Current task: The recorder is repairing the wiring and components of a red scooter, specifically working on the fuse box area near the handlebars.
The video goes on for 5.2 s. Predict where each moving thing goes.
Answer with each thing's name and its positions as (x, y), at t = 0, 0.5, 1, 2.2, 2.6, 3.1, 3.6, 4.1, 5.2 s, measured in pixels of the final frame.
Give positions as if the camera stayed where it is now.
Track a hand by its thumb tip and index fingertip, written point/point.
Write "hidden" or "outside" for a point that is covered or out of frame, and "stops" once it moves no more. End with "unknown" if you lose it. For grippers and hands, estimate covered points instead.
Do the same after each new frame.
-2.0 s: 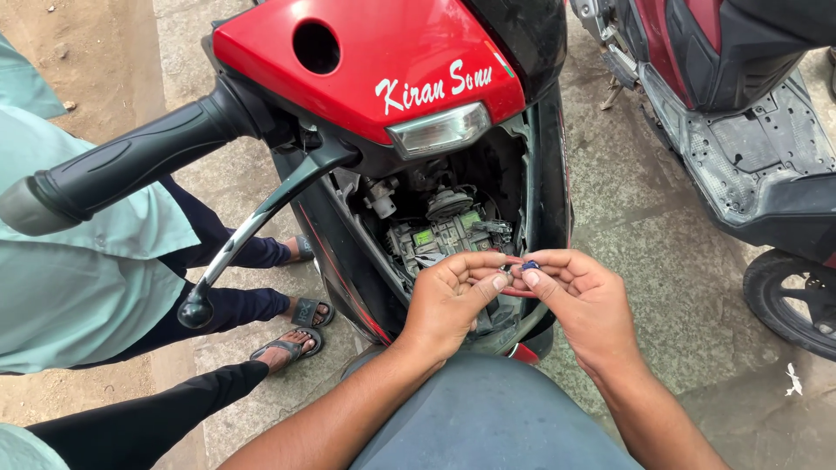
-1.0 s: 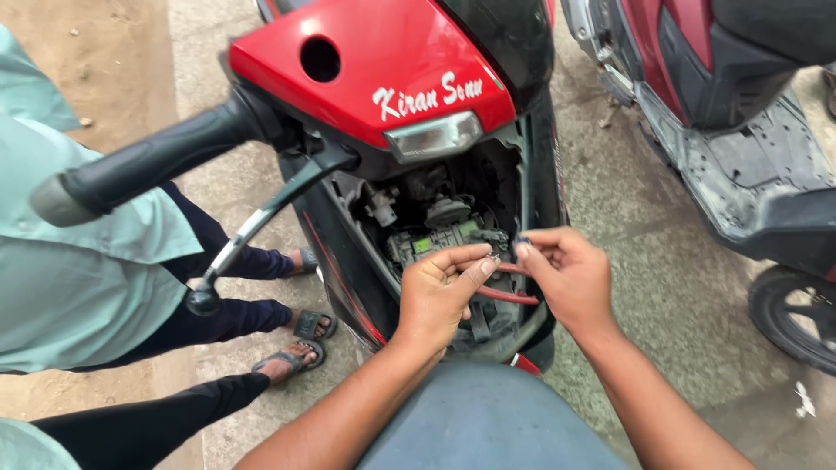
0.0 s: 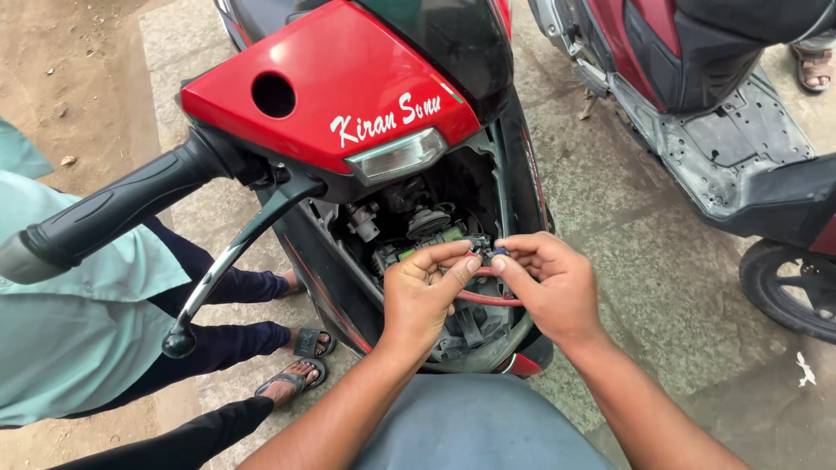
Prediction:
small blue fuse: (500, 252) (491, 254) (492, 253) hidden (492, 246) (486, 236) (481, 236) (508, 229) (484, 224)
small red fuse: (473, 255) (477, 259) (477, 259) hidden (471, 253) (471, 250) (471, 247) (471, 243) (443, 235)
left hand: (473, 261)/(470, 245) (478, 269)/(475, 253) (476, 267)/(478, 253) (478, 277)/(477, 257) (467, 259)/(467, 263) (471, 246)/(473, 245) (468, 250)/(472, 244) (464, 248)/(471, 250) (436, 249)/(442, 242)
right hand: (502, 260)/(504, 242) (494, 263)/(492, 247) (487, 260)/(491, 256) (499, 259)/(491, 259) (493, 261)/(488, 228) (485, 246)/(484, 223) (487, 244)/(478, 227) (516, 242)/(505, 224) (473, 228)/(480, 207)

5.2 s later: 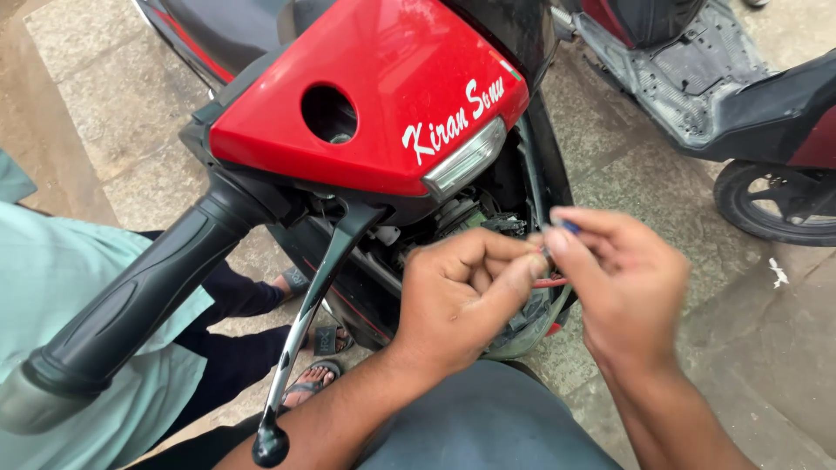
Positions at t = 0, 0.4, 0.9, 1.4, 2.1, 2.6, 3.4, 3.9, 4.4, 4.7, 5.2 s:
small blue fuse: (570, 227) (594, 242) (591, 241) (588, 235) (557, 226) (554, 234) (539, 231) stops
small red fuse: (539, 252) (542, 246) (560, 252) (560, 246) (541, 237) (532, 241) (524, 242) (526, 236) (521, 232) (520, 238) (523, 239)
left hand: (537, 270)/(538, 259) (532, 258)/(537, 257) (555, 267)/(555, 254) (557, 258)/(559, 242) (543, 247)/(538, 234) (532, 251)/(531, 238) (520, 252)/(520, 237) stops
right hand: (559, 234)/(560, 208) (589, 255)/(589, 228) (586, 260)/(587, 226) (587, 253)/(587, 225) (564, 242)/(563, 218) (559, 246)/(556, 224) (542, 244)/(541, 225) stops

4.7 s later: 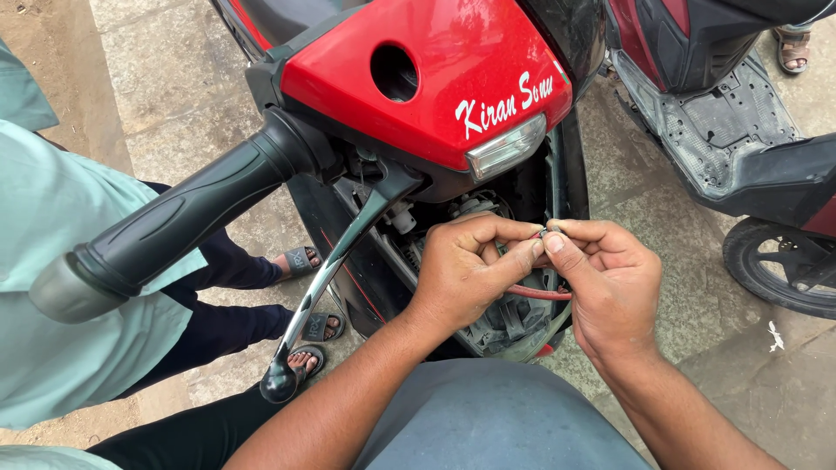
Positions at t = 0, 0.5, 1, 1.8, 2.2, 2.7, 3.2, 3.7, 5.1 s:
small blue fuse: (547, 231) (549, 233) (553, 227) (561, 224) (563, 221) (570, 278) (575, 325) (580, 364) hidden
small red fuse: (537, 236) (539, 238) (526, 224) (545, 229) (546, 223) (533, 226) (568, 249) (562, 200) hidden
left hand: (534, 246)/(534, 232) (537, 248)/(536, 233) (522, 231)/(521, 223) (547, 239)/(544, 229) (546, 233)/(547, 224) (531, 239)/(532, 232) (563, 261)/(562, 251) (550, 211)/(553, 193) (420, 318)/(423, 312)
right hand: (557, 240)/(556, 225) (558, 243)/(559, 227) (557, 234)/(552, 214) (561, 235)/(563, 215) (569, 228)/(572, 214) unknown

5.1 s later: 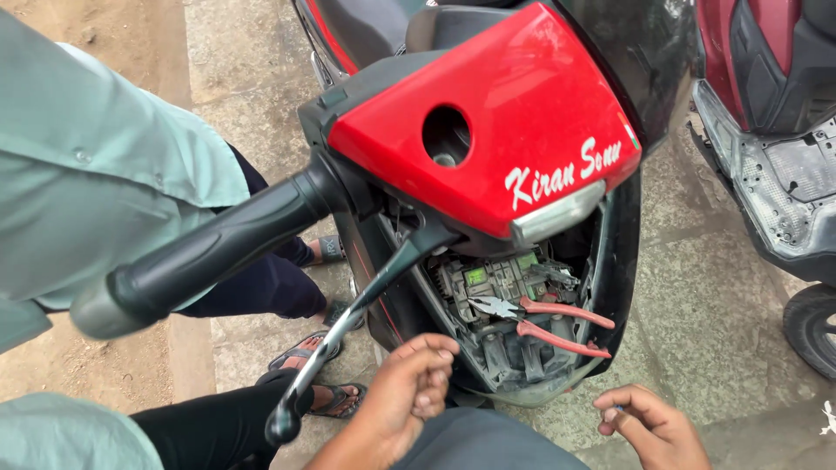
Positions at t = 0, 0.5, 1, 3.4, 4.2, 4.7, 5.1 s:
small blue fuse: hidden hidden hidden hidden hidden (679, 434) outside
left hand: (443, 357)/(448, 351) (529, 373)/(549, 385) (537, 349)/(561, 363) (569, 353)/(546, 348) (570, 380)/(561, 381) outside outside
right hand: (613, 412)/(604, 405) (579, 432)/(569, 425) (533, 415)/(529, 398) unknown

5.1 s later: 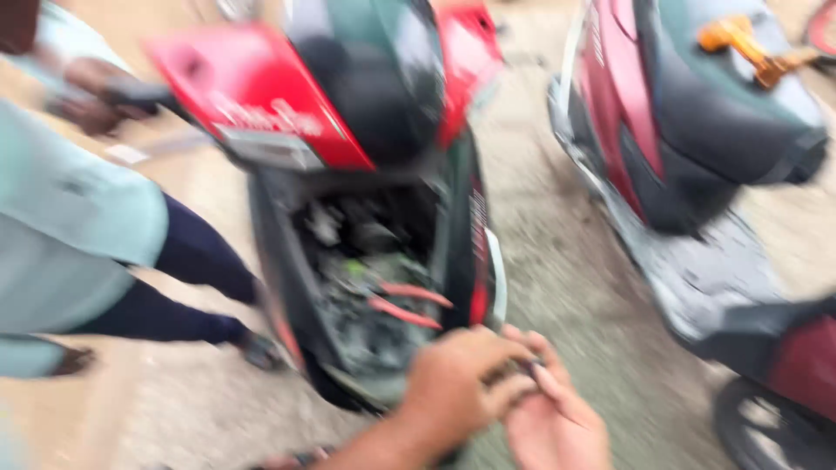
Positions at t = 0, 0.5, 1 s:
small blue fuse: (532, 367) (529, 322) hidden
small red fuse: hidden (518, 323) (471, 265)
left hand: (526, 383)/(514, 353) (509, 338)/(508, 322) (461, 268)/(460, 265)
right hand: (540, 372)/(526, 336) (543, 329)/(522, 304) (484, 279)/(477, 269)

